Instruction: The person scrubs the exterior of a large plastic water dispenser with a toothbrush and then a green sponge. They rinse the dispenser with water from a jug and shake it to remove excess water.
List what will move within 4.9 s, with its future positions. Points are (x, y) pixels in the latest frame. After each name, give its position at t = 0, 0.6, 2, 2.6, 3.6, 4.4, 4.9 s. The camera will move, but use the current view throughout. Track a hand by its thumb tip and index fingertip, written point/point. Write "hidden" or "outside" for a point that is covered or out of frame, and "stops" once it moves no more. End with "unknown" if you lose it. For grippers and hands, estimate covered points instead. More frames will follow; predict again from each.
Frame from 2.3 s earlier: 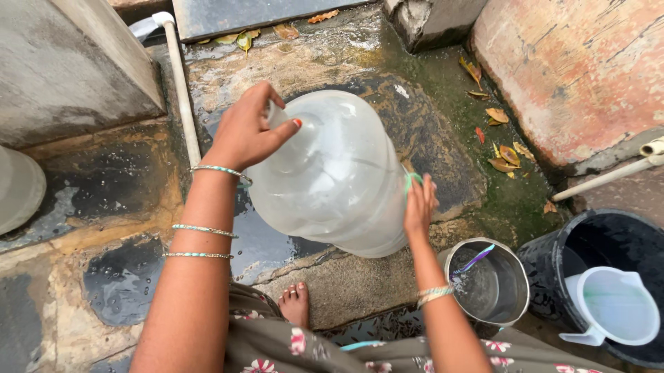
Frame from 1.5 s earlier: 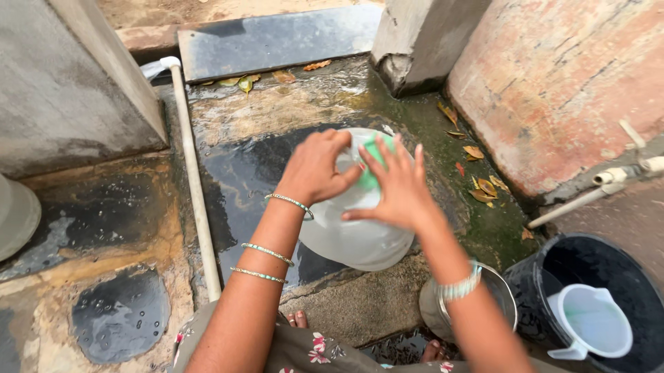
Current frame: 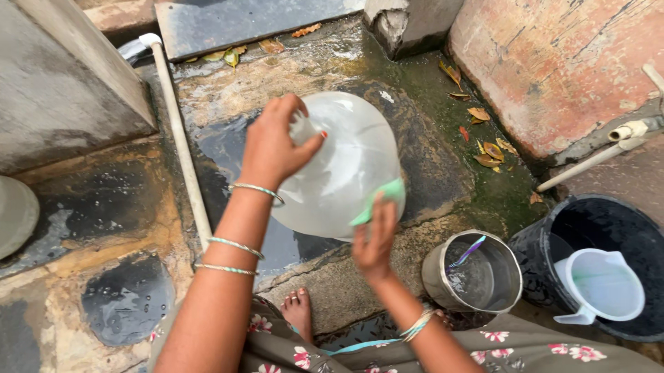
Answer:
large clear plastic water bottle: (334, 166) (337, 187) (310, 186) (309, 173) (368, 158) (409, 161) (403, 163)
green sponge: (380, 201) (408, 171) (408, 198) (367, 195) (379, 254) stops
white plastic jug: (602, 285) (602, 285) (602, 285) (602, 285) (584, 280) (567, 270) (577, 277)
left hand: (323, 137)/(302, 116) (318, 177)/(315, 154) (224, 123)/(215, 129) (246, 128)/(216, 122) (368, 124)/(347, 91) (415, 153)/(412, 124) (423, 150)/(422, 117)
right hand: (359, 221)/(378, 192) (415, 179)/(405, 165) (404, 195)/(407, 187) (345, 214)/(368, 179) (515, 297)/(542, 297) (509, 271)/(514, 270) (555, 257)/(571, 271)

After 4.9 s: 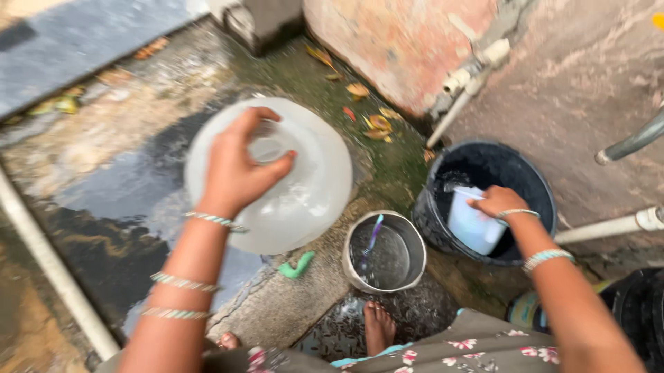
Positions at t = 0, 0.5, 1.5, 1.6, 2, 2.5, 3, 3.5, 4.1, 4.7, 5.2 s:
large clear plastic water bottle: (272, 176) (291, 177) (302, 172) (302, 172) (299, 171) (266, 176) (228, 177) (217, 217) (219, 189) (358, 30) (344, 213)
white plastic jug: (477, 220) (461, 160) (357, 222) (341, 228) (363, 163) (504, 194) (485, 244) stops
left hand: (288, 156)/(273, 123) (324, 145)/(303, 108) (347, 145)/(327, 105) (345, 144)/(324, 103) (336, 145)/(318, 107) (301, 151)/(264, 116) (219, 86)/(170, 63) (181, 152)/(112, 113) outside (132, 121)/(182, 122) (185, 170)/(193, 196)
right hand: (464, 201)/(480, 208) (483, 159)/(496, 142) (362, 138)/(380, 97) (357, 139)/(375, 102) (357, 141)/(363, 116) (479, 181)/(497, 190) (372, 199)/(364, 209) (314, 228)/(288, 223) (345, 142)/(337, 151) (554, 101)/outside (450, 172)/(452, 194)

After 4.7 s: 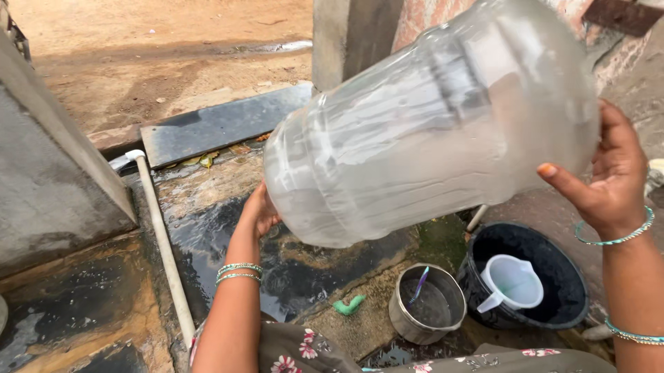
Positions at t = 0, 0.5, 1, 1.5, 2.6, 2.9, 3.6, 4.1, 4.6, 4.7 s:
large clear plastic water bottle: (425, 130) (392, 270) (454, 177) (405, 262) (412, 222) (437, 167) (397, 211) (423, 201) (418, 244) (429, 236)
left hand: (264, 169)/(289, 177) (276, 213)/(274, 234) (273, 166)/(279, 163) (280, 213)/(275, 232) (278, 202)/(276, 215) (256, 174)/(262, 178) (256, 191)/(251, 194) (268, 189)/(265, 194) (292, 207)/(281, 221) (298, 206)/(276, 207)
right hand: (539, 169)/(578, 106) (489, 250)/(492, 273) (616, 234)/(598, 221) (509, 236)/(502, 245) (528, 222)/(525, 226) (611, 221)/(590, 204) (515, 222)/(517, 224) (583, 216)/(542, 211) (540, 242)/(531, 247) (545, 242)/(536, 251)

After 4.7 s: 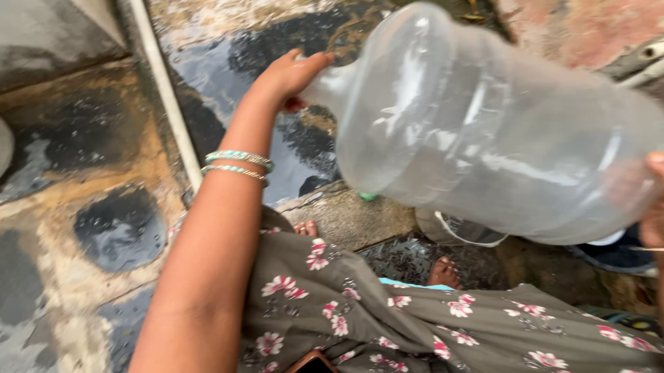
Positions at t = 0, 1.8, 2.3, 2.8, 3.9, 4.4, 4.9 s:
large clear plastic water bottle: (493, 130) (432, 154) (447, 134) (428, 165) (423, 171) (433, 167) (434, 165)
left hand: (329, 58)/(300, 55) (314, 75)/(288, 95) (322, 79)/(297, 102) (319, 92)/(292, 114) (311, 91)/(277, 119) (318, 90)/(290, 116) (315, 93)/(289, 122)
right hand: (643, 164)/(619, 170) (530, 146)/(521, 170) (538, 148)/(523, 152) (549, 159)/(563, 153) outside/(524, 357) (626, 181)/(597, 123) (558, 158)/(539, 170)

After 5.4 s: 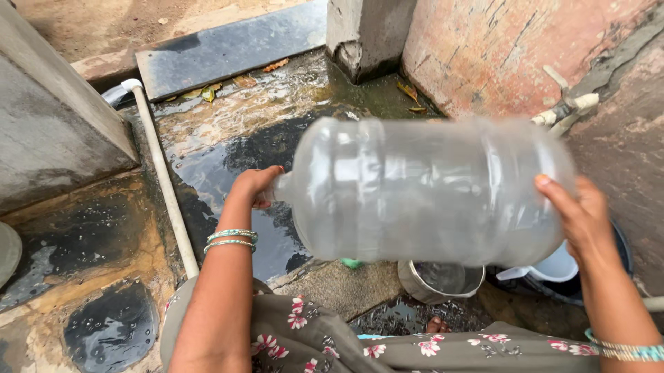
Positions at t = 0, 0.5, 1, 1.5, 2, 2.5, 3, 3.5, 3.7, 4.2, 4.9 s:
large clear plastic water bottle: (425, 192) (417, 195) (462, 130) (442, 194) (454, 143) (431, 194) (445, 169) (456, 169) (455, 174) (451, 182) (448, 187)
left hand: (282, 168)/(277, 186) (272, 141)/(263, 167) (262, 113)/(259, 113) (283, 141)/(282, 162) (246, 109)/(263, 129) (271, 144)/(275, 169) (273, 136)/(272, 155) (278, 136)/(277, 147) (280, 137)/(279, 153) (282, 141)/(279, 157) (282, 141)/(276, 158)
right hand: (541, 181)/(542, 180) (545, 188)/(535, 196) (606, 189)/(590, 184) (553, 198)/(551, 203) (610, 201)/(602, 174) (557, 200)/(552, 204) (565, 200)/(560, 180) (582, 205)/(580, 181) (581, 203)/(579, 187) (586, 207)/(574, 199) (578, 211)/(572, 198)

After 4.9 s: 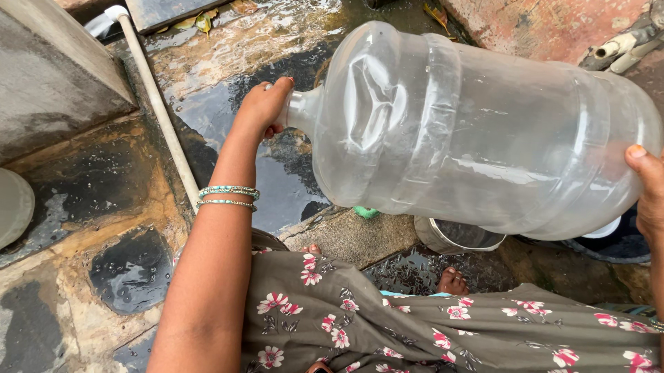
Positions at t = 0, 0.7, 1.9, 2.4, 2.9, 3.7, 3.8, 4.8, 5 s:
large clear plastic water bottle: (477, 133) (449, 165) (514, 66) (479, 137) (501, 85) (490, 76) (498, 81) (471, 110) (438, 175)
left hand: (289, 80)/(283, 100) (291, 107)/(292, 142) (267, 34)/(282, 40) (297, 82)/(295, 102) (271, 51)/(281, 72) (255, 37)/(282, 60) (264, 47)/(285, 80) (275, 74)/(273, 100) (295, 118)/(283, 150)
right hand: (627, 161)/(621, 146) (593, 153)/(578, 168) unknown

